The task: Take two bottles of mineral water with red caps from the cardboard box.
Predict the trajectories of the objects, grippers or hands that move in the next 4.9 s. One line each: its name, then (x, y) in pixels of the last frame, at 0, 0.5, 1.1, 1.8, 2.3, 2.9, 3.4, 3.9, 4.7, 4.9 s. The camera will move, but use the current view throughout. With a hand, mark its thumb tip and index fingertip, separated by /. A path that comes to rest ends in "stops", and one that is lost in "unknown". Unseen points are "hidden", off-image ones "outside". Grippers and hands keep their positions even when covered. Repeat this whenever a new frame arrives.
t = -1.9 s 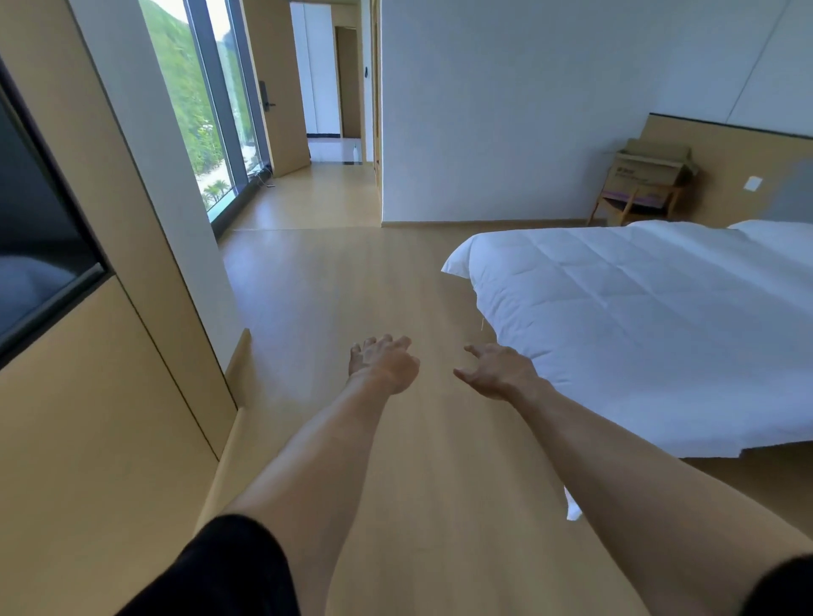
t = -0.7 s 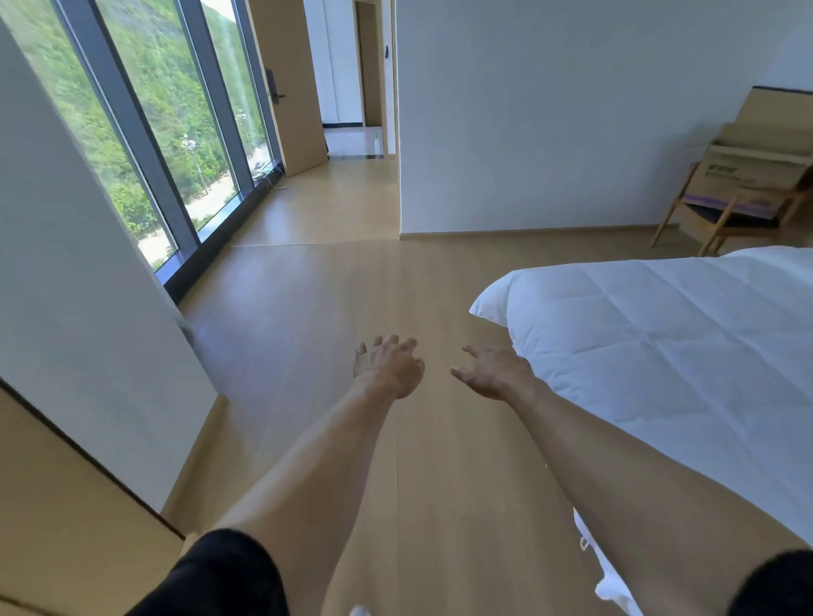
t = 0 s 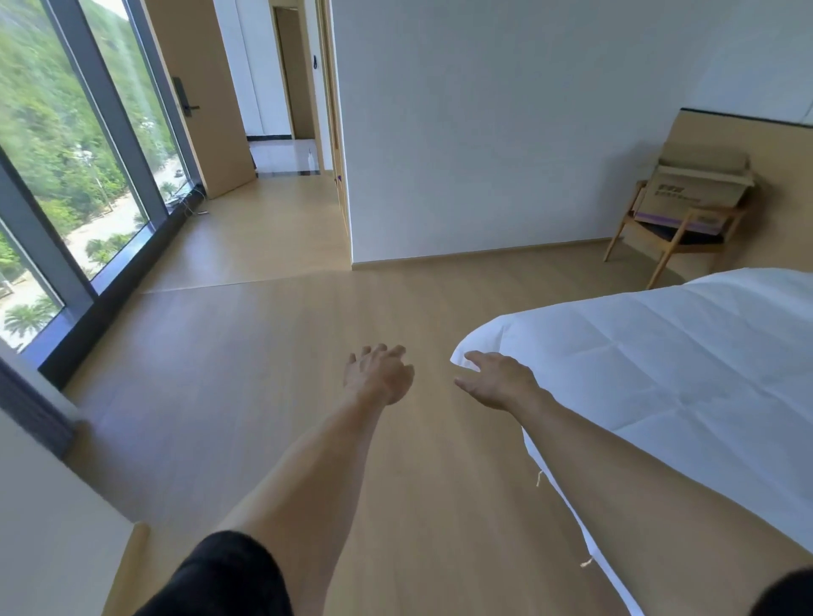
left hand: (406, 364)/(400, 350) (402, 286)/(396, 280) (416, 234)/(412, 232) (428, 194)/(429, 192) (450, 183)/(451, 181) (505, 171)/(506, 171) (550, 165)/(554, 166) (580, 165)/(584, 168) (641, 155)/(643, 158) (658, 156)/(659, 158)
right hand: (457, 374)/(467, 353) (434, 294)/(443, 284) (440, 243)/(447, 238) (438, 204)/(449, 203) (462, 191)/(472, 192) (513, 179)/(522, 184) (558, 171)/(569, 173) (586, 167)/(597, 169) (647, 164)/(654, 169) (664, 163)/(674, 167)

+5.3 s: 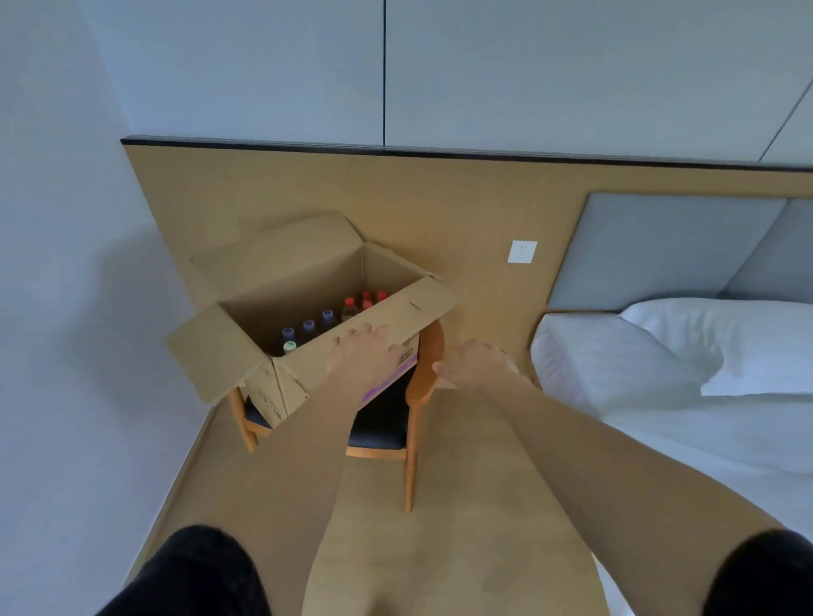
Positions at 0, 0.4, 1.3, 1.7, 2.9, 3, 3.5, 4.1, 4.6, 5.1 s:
red-capped mineral water bottle: (367, 306) (367, 306) (367, 306) (367, 306) (363, 299) (357, 301) (334, 313) (340, 323) (325, 261) (300, 234)
red-capped mineral water bottle: (382, 297) (382, 297) hidden hidden (378, 308) (378, 310) (374, 320) (372, 332) (362, 289) (337, 259)
left hand: (393, 344)/(383, 334) (368, 307)/(365, 301) (320, 288)/(309, 288) (310, 296)/(299, 295) (367, 309)/(363, 309) (360, 312)/(357, 311) (337, 324)/(333, 324) (342, 337)/(335, 335) (334, 277)/(323, 277) (299, 230)/(295, 242)
right hand: (435, 361)/(451, 348) (400, 309)/(411, 293) (360, 283)/(358, 277) (348, 290)/(345, 284) (383, 295)/(373, 287) (381, 296)/(372, 288) (372, 306)/(367, 304) (376, 323)/(365, 314) (368, 280)/(357, 274) (326, 234)/(320, 241)

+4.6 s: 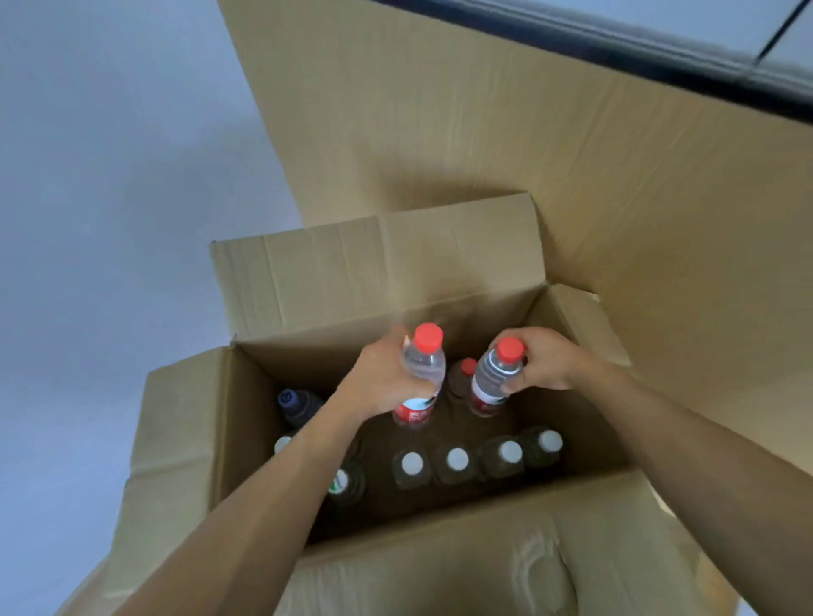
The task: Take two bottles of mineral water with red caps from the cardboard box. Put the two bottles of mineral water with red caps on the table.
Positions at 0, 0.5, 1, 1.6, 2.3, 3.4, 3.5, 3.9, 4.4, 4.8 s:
red-capped mineral water bottle: (420, 378) (372, 340) (315, 398) outside hidden hidden hidden hidden hidden hidden
red-capped mineral water bottle: (495, 377) (457, 354) (410, 365) (122, 606) hidden hidden hidden hidden hidden hidden
left hand: (436, 386)/(421, 362) (390, 296)/(386, 294) (336, 329)/(328, 335) outside unknown
right hand: (509, 395)/(496, 359) (445, 323)/(438, 307) (369, 299)/(368, 320) outside/(18, 610) unknown

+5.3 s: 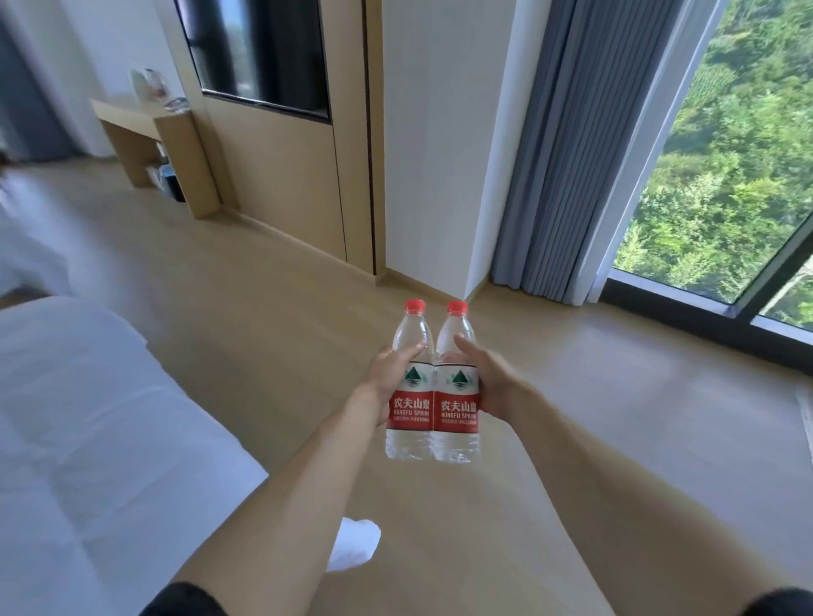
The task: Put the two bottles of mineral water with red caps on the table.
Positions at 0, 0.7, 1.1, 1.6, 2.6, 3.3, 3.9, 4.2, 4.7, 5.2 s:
red-capped mineral water bottle: (412, 382) (367, 277) (324, 237) (264, 215) (185, 175) (140, 158) (115, 137) (99, 134) (72, 121) (51, 113)
red-capped mineral water bottle: (456, 384) (397, 271) (351, 230) (287, 206) (205, 169) (158, 154) (133, 135) (115, 131) (88, 116) (66, 111)
left hand: (430, 345)/(423, 353) (374, 245)/(371, 258) (329, 210)/(326, 224) (264, 189)/(253, 205) (184, 155)/(179, 167) (138, 141)/(134, 153) (112, 120)/(110, 132) (96, 117)/(95, 129) (70, 104)/(72, 116) (48, 98)/(52, 109)
right hand: (449, 339)/(435, 361) (387, 239)/(380, 259) (340, 203)/(336, 221) (273, 183)/(269, 202) (188, 150)/(189, 168) (143, 136)/(145, 152) (117, 118)/(118, 133) (100, 115)/(103, 130) (76, 101)/(77, 115) (52, 98)/(56, 111)

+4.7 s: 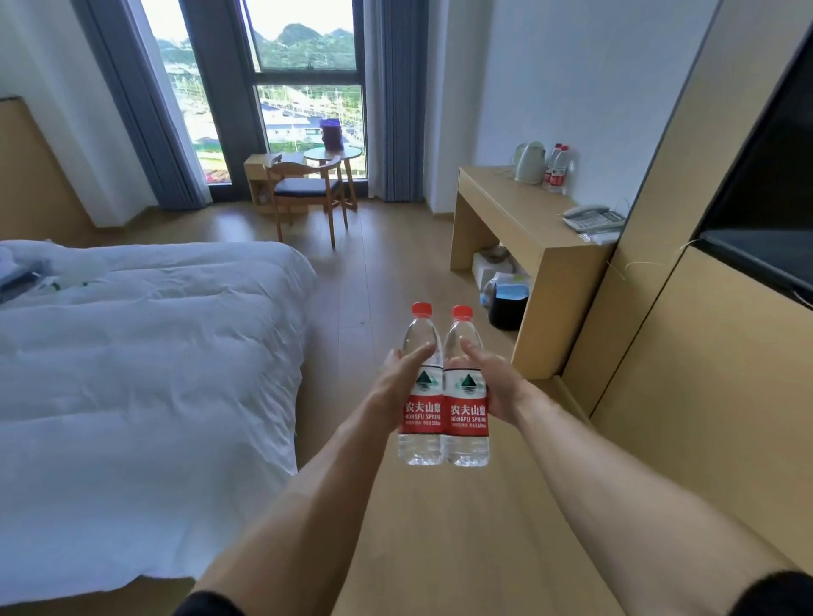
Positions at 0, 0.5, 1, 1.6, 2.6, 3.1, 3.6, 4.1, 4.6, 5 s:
red-capped mineral water bottle: (420, 386) (393, 294) (388, 247) (392, 205) (416, 170) (459, 163) (501, 164) (533, 166) (546, 161) (552, 166)
red-capped mineral water bottle: (465, 387) (423, 293) (412, 245) (411, 206) (430, 170) (472, 167) (508, 168) (539, 173) (554, 168) (559, 171)
left hand: (439, 348)/(425, 357) (404, 265)/(400, 278) (397, 221)/(389, 235) (400, 187)/(398, 198) (422, 157)/(421, 166) (467, 151)/(466, 161) (510, 153)/(510, 163) (542, 157)/(546, 163) (551, 153)/(556, 159) (552, 165)/(559, 163)
right hand: (457, 341)/(439, 365) (412, 261)/(405, 282) (403, 220)/(398, 237) (408, 185)/(403, 200) (428, 155)/(423, 165) (471, 152)/(470, 163) (514, 154)/(513, 164) (546, 160)/(546, 169) (557, 158)/(559, 166) (555, 169)/(565, 169)

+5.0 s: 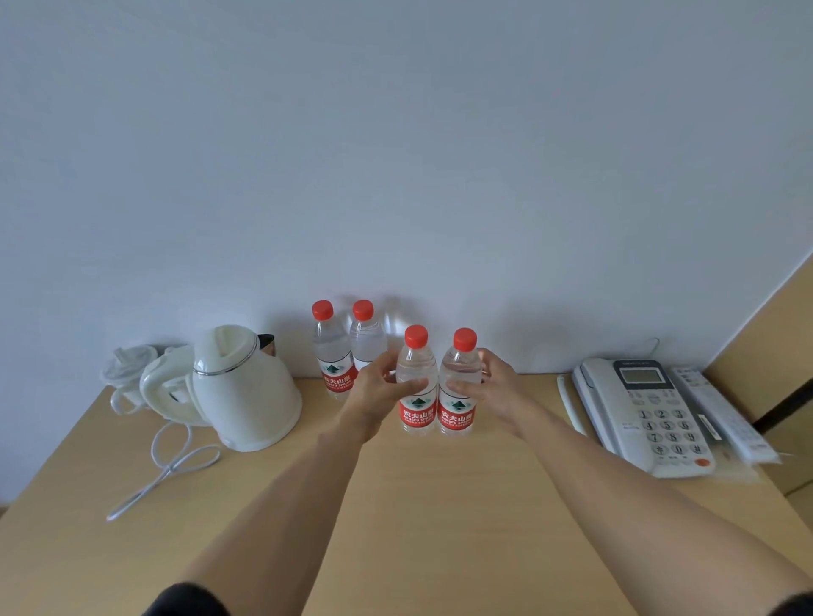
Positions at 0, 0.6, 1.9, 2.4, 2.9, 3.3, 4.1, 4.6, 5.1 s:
red-capped mineral water bottle: (417, 381) (417, 380) (409, 347) (401, 342) (397, 332) (397, 333) (394, 334) (375, 333) (375, 333)
red-capped mineral water bottle: (460, 382) (461, 384) (461, 383) (451, 366) (443, 348) (444, 349) (445, 349) (444, 365) (444, 365)
left hand: (426, 382)/(419, 359) (424, 388)/(416, 359) (408, 313)/(403, 303) (409, 315)/(402, 301) (407, 315)/(403, 303) (406, 316)/(404, 305) (407, 315)/(402, 304) (422, 298)/(403, 281) (513, 294)/(497, 274)
right hand: (445, 386)/(456, 361) (450, 388)/(459, 357) (454, 376)/(474, 356) (449, 357)/(463, 339) (441, 338)/(454, 323) (441, 337)/(455, 315) (441, 336)/(454, 317) (447, 328)/(466, 296) (517, 332)/(538, 308)

